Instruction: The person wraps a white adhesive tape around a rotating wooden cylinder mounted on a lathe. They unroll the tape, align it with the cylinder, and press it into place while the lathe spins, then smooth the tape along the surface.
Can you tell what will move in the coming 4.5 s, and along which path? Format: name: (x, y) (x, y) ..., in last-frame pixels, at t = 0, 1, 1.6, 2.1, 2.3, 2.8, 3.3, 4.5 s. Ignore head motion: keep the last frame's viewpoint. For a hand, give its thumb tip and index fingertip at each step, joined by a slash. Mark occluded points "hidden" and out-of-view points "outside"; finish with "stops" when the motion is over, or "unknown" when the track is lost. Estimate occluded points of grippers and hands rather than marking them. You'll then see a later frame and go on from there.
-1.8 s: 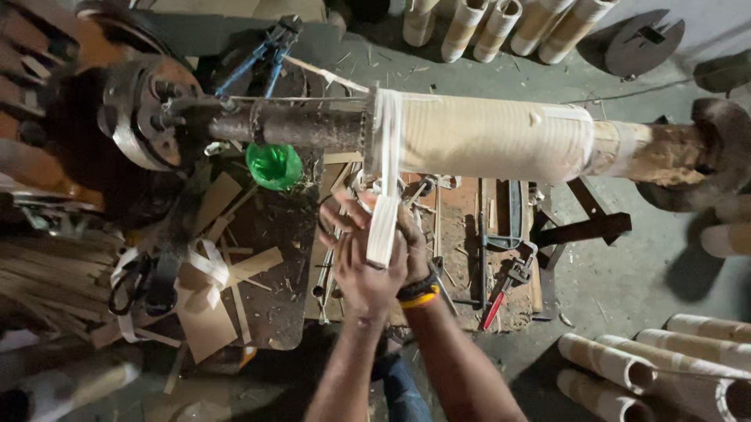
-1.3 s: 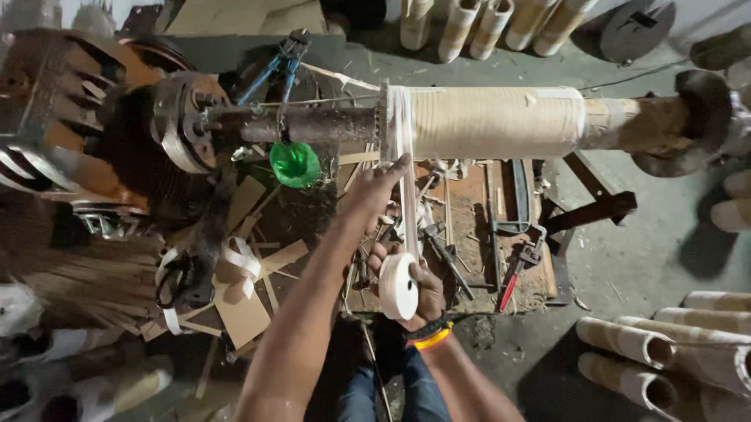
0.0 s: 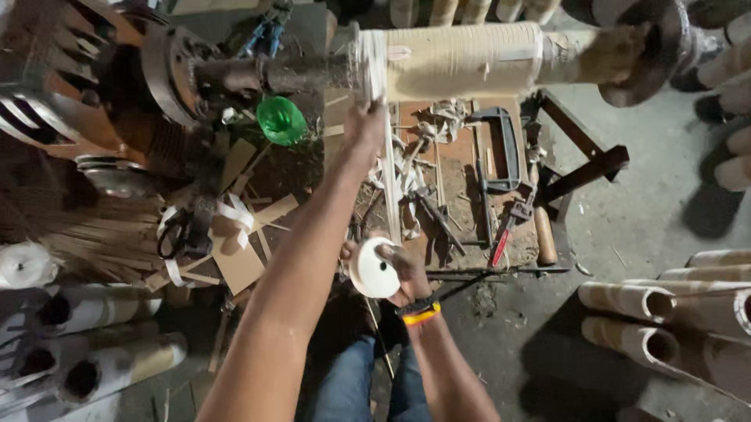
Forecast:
white tape roll: (377, 267) (362, 293) (372, 287) (374, 277) (375, 278) (376, 289) (382, 297) (383, 280)
left hand: (382, 95)/(385, 108) (383, 119)/(384, 132) (389, 119)/(393, 135) (390, 117)/(389, 128) (388, 122)/(390, 132) (390, 127)/(394, 143) (396, 132)/(401, 147) (397, 109)/(400, 122)
right hand: (383, 249)/(368, 236) (374, 274)/(365, 270) (386, 269)/(374, 265) (386, 258)/(377, 253) (384, 259)/(375, 255) (386, 270)/(378, 268) (394, 279)/(387, 274) (392, 263)/(385, 263)

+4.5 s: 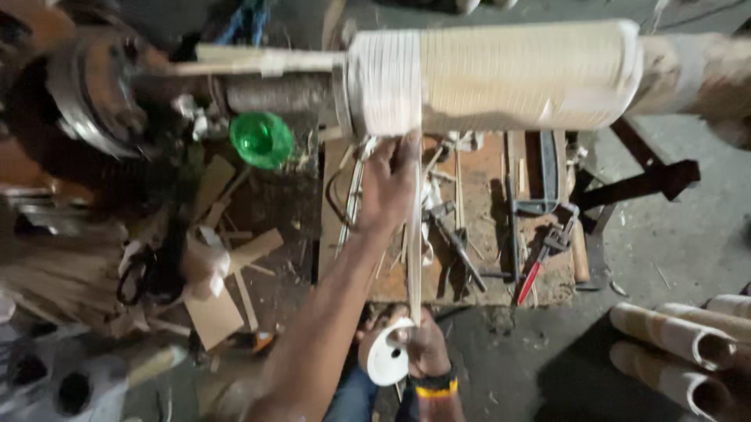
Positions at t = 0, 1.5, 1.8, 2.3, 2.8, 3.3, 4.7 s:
white tape roll: (387, 352) (404, 400) (475, 374) (540, 349) (567, 334) (657, 383) (565, 378)
left hand: (412, 132)/(415, 144) (423, 110)/(422, 121) (416, 68)/(413, 80) (452, 33)/(436, 62) (468, 44)/(449, 64) (503, 71)/(505, 95) (571, 81)/(555, 86)
right hand: (399, 331)/(391, 326) (411, 379)/(393, 365) (468, 357)/(448, 334) (525, 344)/(500, 329) (567, 325)/(536, 300) (656, 369)/(618, 347) (578, 365)/(550, 344)

